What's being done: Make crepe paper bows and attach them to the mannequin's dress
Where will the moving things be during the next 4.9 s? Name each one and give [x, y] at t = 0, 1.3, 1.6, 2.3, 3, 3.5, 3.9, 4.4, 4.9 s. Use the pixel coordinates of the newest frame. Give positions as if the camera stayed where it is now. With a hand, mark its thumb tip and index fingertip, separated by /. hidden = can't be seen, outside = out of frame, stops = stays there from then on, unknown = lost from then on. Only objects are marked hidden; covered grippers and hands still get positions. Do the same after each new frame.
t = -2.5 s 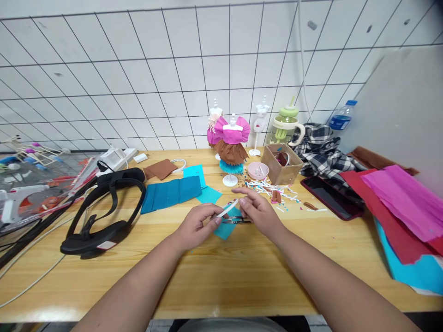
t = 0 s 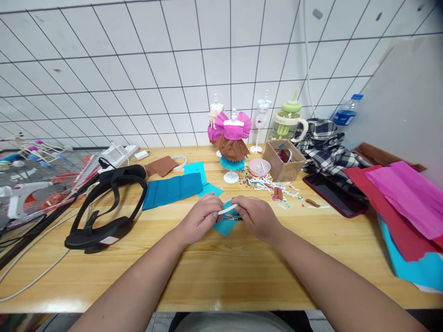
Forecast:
white double-sided tape roll: [226, 209] [218, 200] [223, 209] [175, 174] [182, 190] stops
short white tape strip: hidden hidden hidden hidden [229, 209] [231, 201] [231, 200] [234, 196] [229, 202]
left hand: [223, 213]/[220, 225] [225, 213]/[221, 221] [225, 213]/[225, 219] [177, 182]/[183, 188] [223, 202]/[225, 211] [226, 203]/[228, 208] [227, 204]/[233, 202] [230, 206]/[235, 205] [229, 208]/[231, 210]
right hand: [234, 208]/[229, 208] [235, 208]/[235, 201] [237, 204]/[236, 205] [240, 201]/[239, 206] [237, 208]/[236, 212] [241, 199]/[238, 194] [245, 204]/[235, 197] [234, 207]/[232, 206] [233, 206]/[230, 207]

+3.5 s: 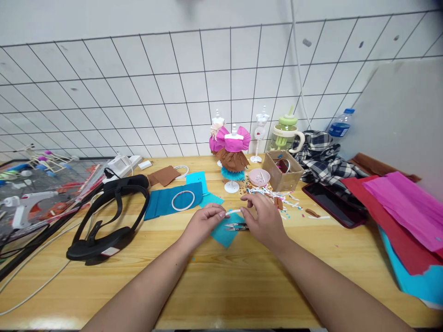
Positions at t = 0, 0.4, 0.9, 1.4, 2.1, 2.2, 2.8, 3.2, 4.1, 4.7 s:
short white tape strip: [233, 211] [232, 210] [235, 206] [230, 212] [232, 211] [231, 213] [231, 216] [232, 215] [233, 216] [245, 203]
left hand: [227, 213]/[230, 219] [229, 214]/[234, 212] [231, 216]/[237, 215] [230, 218]/[233, 220] [228, 217]/[233, 220] [229, 217]/[233, 220] [230, 221]/[233, 224] [230, 219]/[233, 221] [230, 220]/[230, 223] [216, 208]/[214, 209]
right hand: [243, 210]/[240, 205] [246, 214]/[236, 208] [235, 217]/[233, 216] [234, 216]/[231, 217] [232, 219]/[229, 217] [233, 219]/[230, 217] [234, 220]/[233, 222] [233, 220]/[232, 221] [239, 217]/[238, 218] [254, 203]/[253, 204]

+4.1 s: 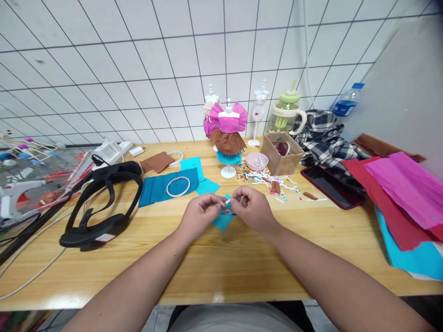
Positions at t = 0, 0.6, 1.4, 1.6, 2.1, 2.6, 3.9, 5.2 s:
short white tape strip: [228, 201] [240, 188] hidden hidden hidden hidden hidden hidden
small turquoise crepe paper piece: [224, 217] [224, 217] [224, 217] [224, 217] [224, 217] [230, 211] [226, 212] [224, 201]
black thread snips: [233, 211] [233, 211] [233, 211] [233, 211] [233, 211] [233, 211] [267, 193] [265, 194]
left hand: [224, 205]/[224, 208] [210, 194]/[207, 195] [219, 201]/[217, 201] [221, 202]/[219, 203] [222, 202]/[222, 196] [249, 212]/[248, 203] [227, 221]/[226, 209] [224, 216]/[225, 217]
right hand: [233, 202]/[233, 203] [250, 188]/[249, 188] [229, 200]/[225, 197] [231, 200]/[229, 200] [249, 191]/[247, 192] [253, 191]/[250, 192] [270, 194]/[273, 195] [233, 213]/[233, 215]

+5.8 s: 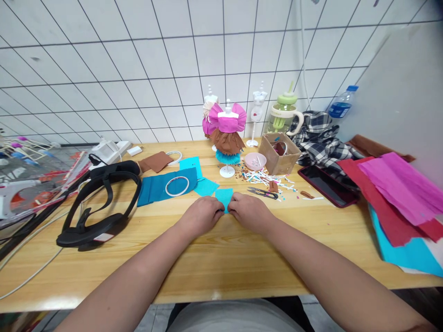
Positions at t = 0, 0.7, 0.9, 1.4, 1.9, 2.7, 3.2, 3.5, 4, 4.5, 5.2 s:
small turquoise crepe paper piece: [224, 199] [224, 201] [224, 200] [225, 202] [225, 203] [225, 205] stops

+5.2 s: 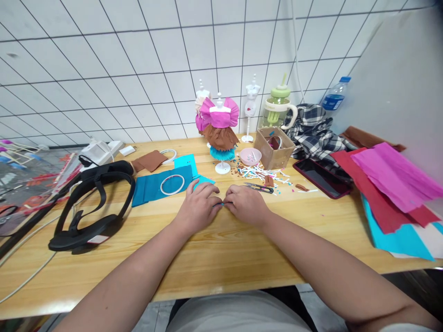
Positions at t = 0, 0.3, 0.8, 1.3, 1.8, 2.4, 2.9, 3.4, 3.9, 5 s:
small turquoise crepe paper piece: [223, 204] [222, 201] [216, 195] [216, 195] [220, 192] [220, 191] [219, 188] [227, 196] [233, 214] [220, 194]
left hand: [221, 204]/[222, 206] [218, 202]/[220, 204] [215, 198]/[216, 200] [215, 199]/[214, 200] [220, 195]/[217, 198] [222, 195]/[219, 198] [219, 190]/[217, 191] [220, 199]/[223, 198] [222, 212]/[232, 215] [221, 195]/[222, 199]
right hand: [225, 203]/[225, 205] [232, 195]/[229, 188] [244, 190]/[242, 186] [241, 186]/[240, 188] [219, 196]/[220, 199] [220, 192]/[223, 197] [219, 195]/[220, 193] [224, 201]/[224, 199] [232, 206]/[230, 207] [225, 194]/[223, 195]

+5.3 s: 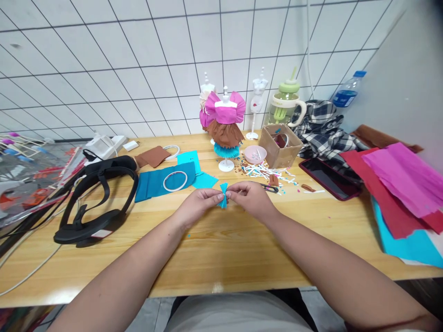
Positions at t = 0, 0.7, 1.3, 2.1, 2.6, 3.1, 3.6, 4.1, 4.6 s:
left hand: [225, 197]/[227, 201] [219, 190]/[218, 184] [223, 189]/[220, 188] [221, 193]/[220, 180] [227, 194]/[223, 182] [223, 191]/[219, 182] [227, 194]/[219, 179] [227, 194]/[219, 177] [223, 190]/[217, 191]
right hand: [226, 193]/[224, 195] [228, 191]/[228, 191] [228, 191]/[225, 190] [228, 193]/[225, 192] [229, 193]/[227, 192] [228, 193]/[226, 187] [226, 196]/[224, 190] [226, 190]/[230, 189] [218, 200]/[220, 184]

